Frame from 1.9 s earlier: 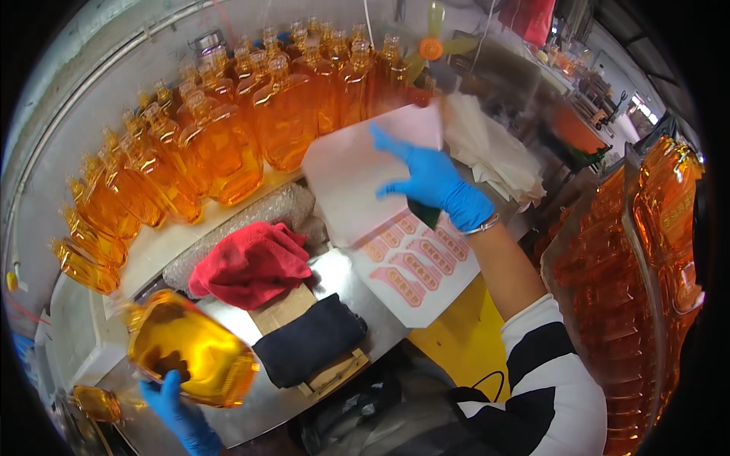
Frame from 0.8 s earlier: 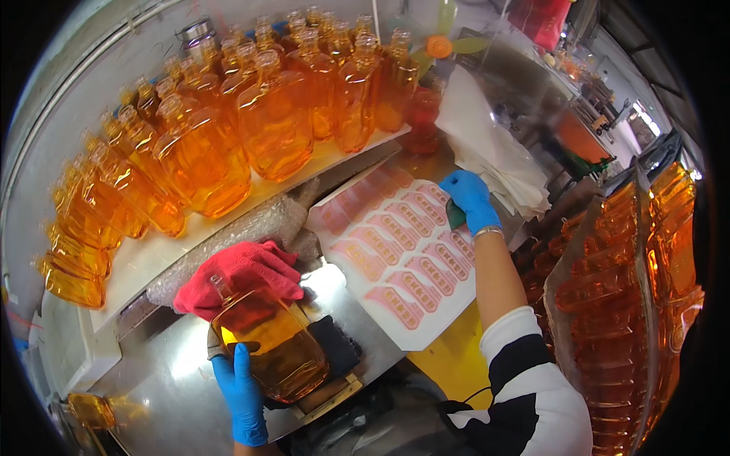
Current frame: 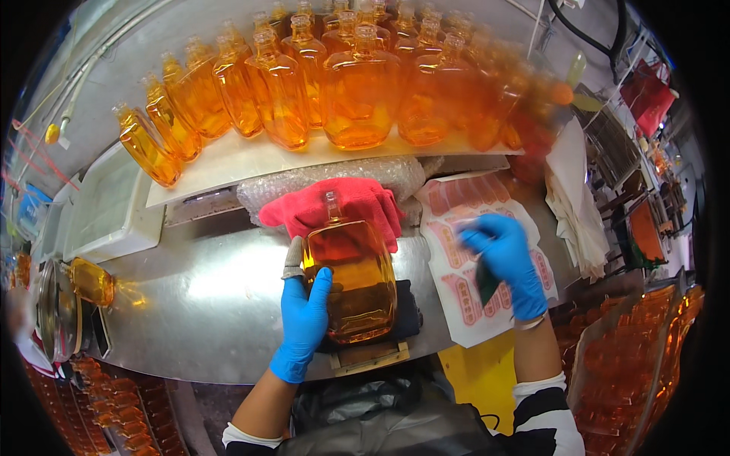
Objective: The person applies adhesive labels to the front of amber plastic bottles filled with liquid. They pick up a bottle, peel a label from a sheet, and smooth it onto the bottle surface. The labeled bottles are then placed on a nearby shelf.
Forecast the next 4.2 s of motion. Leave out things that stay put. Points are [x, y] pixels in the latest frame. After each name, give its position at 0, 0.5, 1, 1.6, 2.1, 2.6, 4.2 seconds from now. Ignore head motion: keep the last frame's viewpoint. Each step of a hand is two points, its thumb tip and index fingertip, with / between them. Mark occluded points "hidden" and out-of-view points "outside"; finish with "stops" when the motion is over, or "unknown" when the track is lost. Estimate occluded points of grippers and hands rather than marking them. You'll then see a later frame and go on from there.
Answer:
amber flat bottle: [349, 278] [347, 279] [348, 280] [348, 278] [344, 279] [350, 279] [253, 434]
amber flat bottle: [360, 97] [360, 97] [360, 97] [360, 97] [360, 97] [360, 97] [444, 140]
dark green squeegee card: [486, 280] [442, 316] [392, 350] [391, 349] [348, 277] [415, 333] hidden
pink and gold label: [461, 237] [350, 277] [354, 283] [350, 280] [352, 279] [354, 279] hidden
left hand: [327, 274]/[302, 243] [353, 304]/[307, 258] [345, 256]/[324, 239] [343, 250]/[321, 238] [356, 319]/[310, 268] [329, 202]/[324, 189] [233, 431]/[239, 432]
right hand: [467, 234]/[462, 230] [354, 244]/[374, 226] [364, 307]/[399, 303] [364, 302]/[398, 301] [345, 266]/[342, 258] [418, 335]/[415, 322] [507, 53]/[497, 35]

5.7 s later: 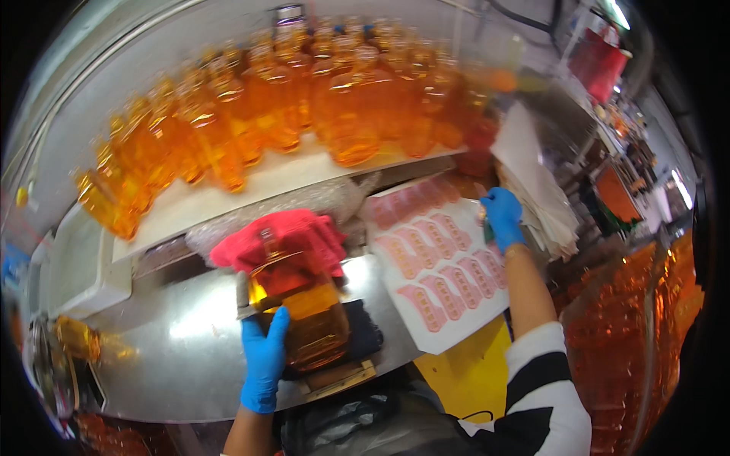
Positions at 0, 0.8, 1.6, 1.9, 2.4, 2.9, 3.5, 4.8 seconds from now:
amber flat bottle: [299, 308] [304, 309] [303, 307] [303, 307] [307, 304] [306, 305] [307, 306] [203, 452]
dark green squeegee card: [487, 230] [360, 327] [355, 369] [357, 369] [395, 281] [376, 291] [269, 227] [441, 252]
pink and gold label: [480, 214] [302, 307] [304, 308] [303, 308] [305, 303] [303, 304] [304, 302] hidden
left hand: [285, 314]/[251, 283] [299, 316]/[266, 285] [286, 278]/[271, 270] [286, 277]/[271, 269] [302, 323]/[278, 298] [309, 327]/[274, 298] [311, 334]/[274, 294] outside
right hand: [482, 200]/[489, 199] [320, 276]/[342, 260] [321, 329]/[350, 327] [323, 327]/[352, 329] [408, 252]/[390, 260] [387, 264]/[369, 266] [268, 231]/[266, 226] [437, 255]/[431, 227]

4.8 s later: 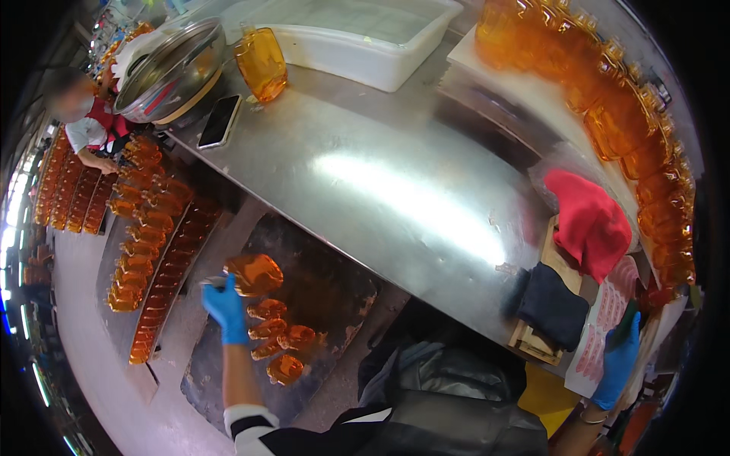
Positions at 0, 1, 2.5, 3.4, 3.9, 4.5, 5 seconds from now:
amber flat bottle: [261, 64] [264, 74] [562, 275] [561, 273] [570, 278] stops
dark green squeegee card: [623, 327] [600, 386] [627, 355] [608, 348] [608, 343] [606, 333] [577, 348]
pink and gold label: [634, 324] [634, 324] [634, 324] [633, 332] [633, 333] [586, 303] [572, 284]
left hand: [229, 276]/[225, 281] [256, 68]/[245, 68] [562, 272]/[553, 231] [556, 270]/[556, 222] [568, 274]/[567, 221] [571, 277]/[570, 226] [590, 265]/[574, 224]
right hand: [622, 327]/[630, 308] [623, 367]/[613, 366] [645, 335]/[643, 339] [621, 330]/[619, 342] [626, 330]/[626, 333] [605, 288]/[602, 282] [584, 296]/[593, 302]

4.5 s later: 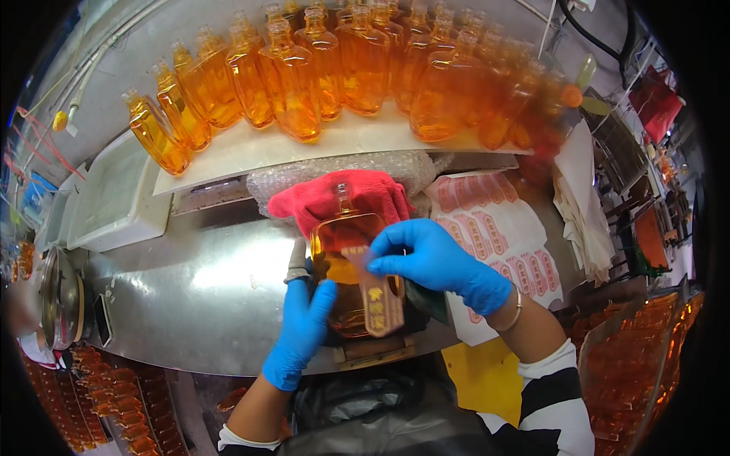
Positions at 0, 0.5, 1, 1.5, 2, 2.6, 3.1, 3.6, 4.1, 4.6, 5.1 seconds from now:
amber flat bottle: [355, 274] [353, 274] [354, 272] [354, 272] [353, 272] [356, 273] [353, 272] [353, 273] [351, 274] [353, 273] [188, 424]
dark green squeegee card: [427, 301] [413, 330] [402, 338] [399, 341] [399, 340] [404, 338] [408, 336] [403, 342] [350, 254] [403, 326] [453, 275]
pink and gold label: [375, 292] [361, 277] [359, 276] [355, 274] [353, 272] [357, 268] [356, 272] [358, 273] [358, 272] [358, 270] hidden
left hand: [335, 284]/[305, 240] [345, 258]/[315, 230] [339, 235]/[320, 224] [345, 239]/[324, 226] [345, 237]/[322, 226] [321, 236]/[318, 229] [333, 238]/[318, 225] [356, 264]/[323, 232] [361, 313]/[308, 257] [339, 196]/[328, 183] outside/[135, 438]
right hand: [377, 266]/[375, 261] [375, 283]/[406, 271] [366, 292]/[404, 287] [365, 295]/[404, 288] [366, 293]/[404, 288] [399, 279]/[403, 293] [378, 292]/[404, 295] [377, 295]/[404, 293] [350, 250]/[350, 238] [413, 330]/[411, 318] [474, 260]/[459, 251]

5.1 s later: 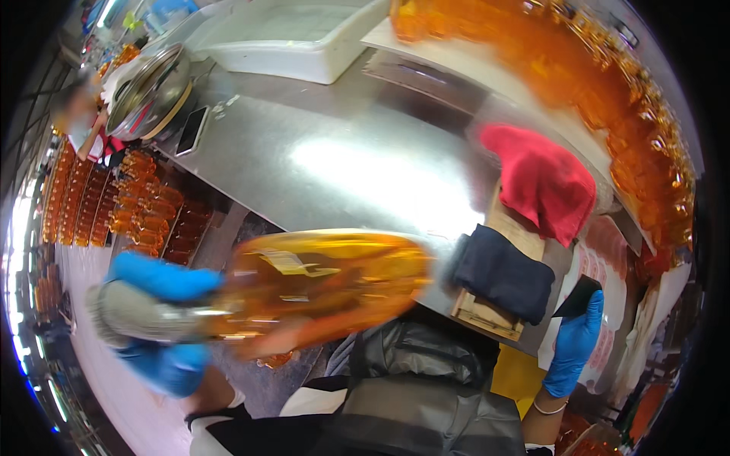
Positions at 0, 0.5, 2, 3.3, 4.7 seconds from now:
amber flat bottle: [319, 291] [297, 295] hidden hidden hidden
amber flat bottle: outside outside [506, 214] [537, 240] [538, 238]
dark green squeegee card: [577, 298] [598, 304] [583, 347] hidden [522, 321]
pink and gold label: hidden hidden [598, 308] [539, 255] [535, 241]
left hand: [223, 349]/[190, 270] [281, 290]/[282, 290] [497, 186]/[480, 154] [530, 255]/[513, 193] [546, 219]/[528, 187]
right hand: [599, 297]/[592, 281] [624, 288]/[616, 286] [601, 316]/[606, 299] [547, 243]/[553, 229] [529, 263]/[546, 282]

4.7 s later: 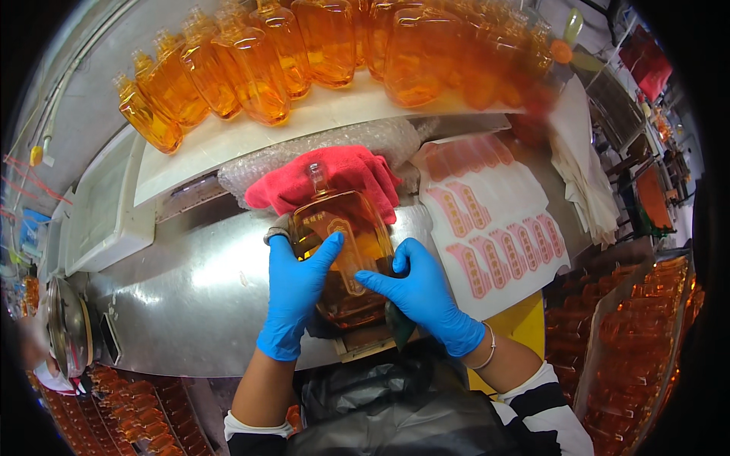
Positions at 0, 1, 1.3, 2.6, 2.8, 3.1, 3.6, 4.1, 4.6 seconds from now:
amber flat bottle: [342, 258] [344, 257] [343, 256] [347, 254] [341, 257] [308, 313] [240, 412] [299, 378] hidden
dark green squeegee card: [399, 326] [444, 232] [427, 237] [357, 299] [402, 320] [464, 275] [454, 252] [476, 257] [469, 249]
left hand: [337, 234]/[308, 215] [344, 282]/[311, 249] [333, 253]/[307, 231] [285, 228]/[261, 187] [309, 173]/[295, 161] [267, 325]/[245, 315] [218, 421]/[210, 423] [299, 386]/[296, 388] [142, 305]/[121, 298]
right hand: [360, 278]/[401, 270] [462, 202]/[439, 207] [442, 205]/[420, 210] [380, 311]/[358, 304] [414, 323]/[405, 307] [476, 268]/[472, 259] [472, 229]/[448, 227] [497, 224]/[474, 228] [462, 184]/[451, 216]

